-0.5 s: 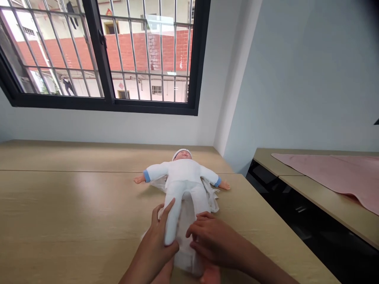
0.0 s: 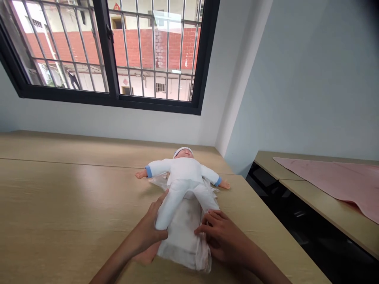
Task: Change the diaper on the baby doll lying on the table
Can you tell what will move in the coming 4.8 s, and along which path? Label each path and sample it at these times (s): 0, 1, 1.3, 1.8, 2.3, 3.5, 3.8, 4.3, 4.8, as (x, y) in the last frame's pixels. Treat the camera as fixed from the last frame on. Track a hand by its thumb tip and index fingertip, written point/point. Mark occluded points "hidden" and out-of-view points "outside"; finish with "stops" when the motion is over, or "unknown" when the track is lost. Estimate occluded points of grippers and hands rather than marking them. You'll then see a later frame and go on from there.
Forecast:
white printed diaper: (187, 218) (194, 208) (193, 187) (186, 183) (188, 184) (188, 183) (187, 182) (185, 182) (184, 183)
left hand: (161, 233)/(168, 191) (169, 216)/(181, 213) (178, 186)/(181, 189) (175, 169)/(171, 177) (174, 175)/(170, 175) (179, 178)/(184, 170) (171, 172)/(172, 164) (208, 192)/(209, 191) (207, 194)/(207, 192)
right hand: (212, 245)/(195, 237) (212, 219)/(214, 222) (211, 181)/(207, 180) (199, 173)/(198, 173) (201, 174)/(200, 174) (206, 174)/(209, 178) (212, 204)/(214, 198) (210, 181)/(212, 184) (211, 213)/(207, 202)

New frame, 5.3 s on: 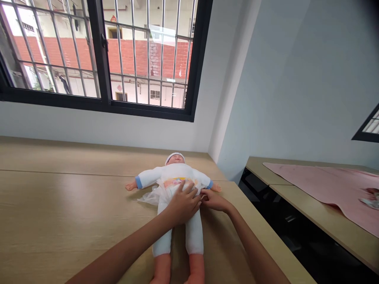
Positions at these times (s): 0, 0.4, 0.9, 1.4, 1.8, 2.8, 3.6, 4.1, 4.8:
left hand: (200, 202)/(200, 200) (200, 202)/(200, 199) (199, 202)/(199, 199) (199, 202)/(199, 203) (215, 211)/(205, 192) (212, 202)/(202, 188) (213, 203)/(204, 190) (214, 205)/(200, 185) (209, 203)/(204, 205)
right hand: (200, 205)/(199, 201) (197, 205)/(194, 196) (204, 190)/(203, 187) (207, 184)/(210, 181) (206, 182)/(210, 180) (206, 181)/(209, 180) (205, 179)/(205, 175) (206, 179)/(205, 176) (200, 182)/(203, 176)

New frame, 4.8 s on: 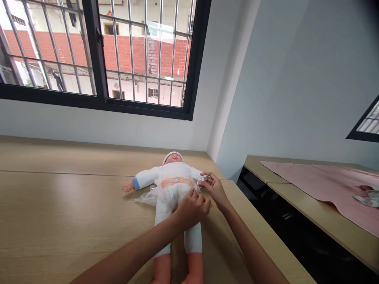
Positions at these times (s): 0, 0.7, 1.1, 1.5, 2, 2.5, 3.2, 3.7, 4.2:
left hand: (208, 203)/(203, 205) (209, 209)/(204, 211) (206, 205)/(198, 192) (202, 205)/(202, 191) (180, 189)/(182, 186) (149, 200)/(153, 195) (158, 186)/(158, 186) (152, 194)/(157, 193) (161, 178)/(164, 178)
right hand: (199, 181)/(201, 176) (195, 179)/(192, 178) (207, 173)/(202, 174) (202, 176)/(200, 177) (200, 177)/(200, 179) (201, 179)/(203, 179) (164, 196)/(160, 192) (155, 191)/(155, 193) (166, 174)/(169, 181)

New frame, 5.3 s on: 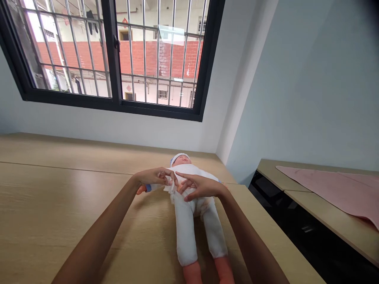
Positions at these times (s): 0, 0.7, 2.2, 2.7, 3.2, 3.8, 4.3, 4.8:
left hand: (173, 185)/(174, 187) (183, 183)/(180, 184) (185, 186)/(184, 185) (181, 187)/(180, 182) (181, 188)/(177, 185) (184, 186)/(176, 186) (181, 185)/(166, 182) (179, 185)/(170, 187)
right hand: (186, 202)/(175, 173) (200, 190)/(194, 184) (201, 190)/(201, 185) (198, 190)/(196, 183) (195, 189)/(199, 188) (192, 185)/(198, 187) (197, 189)/(206, 192) (200, 189)/(204, 190)

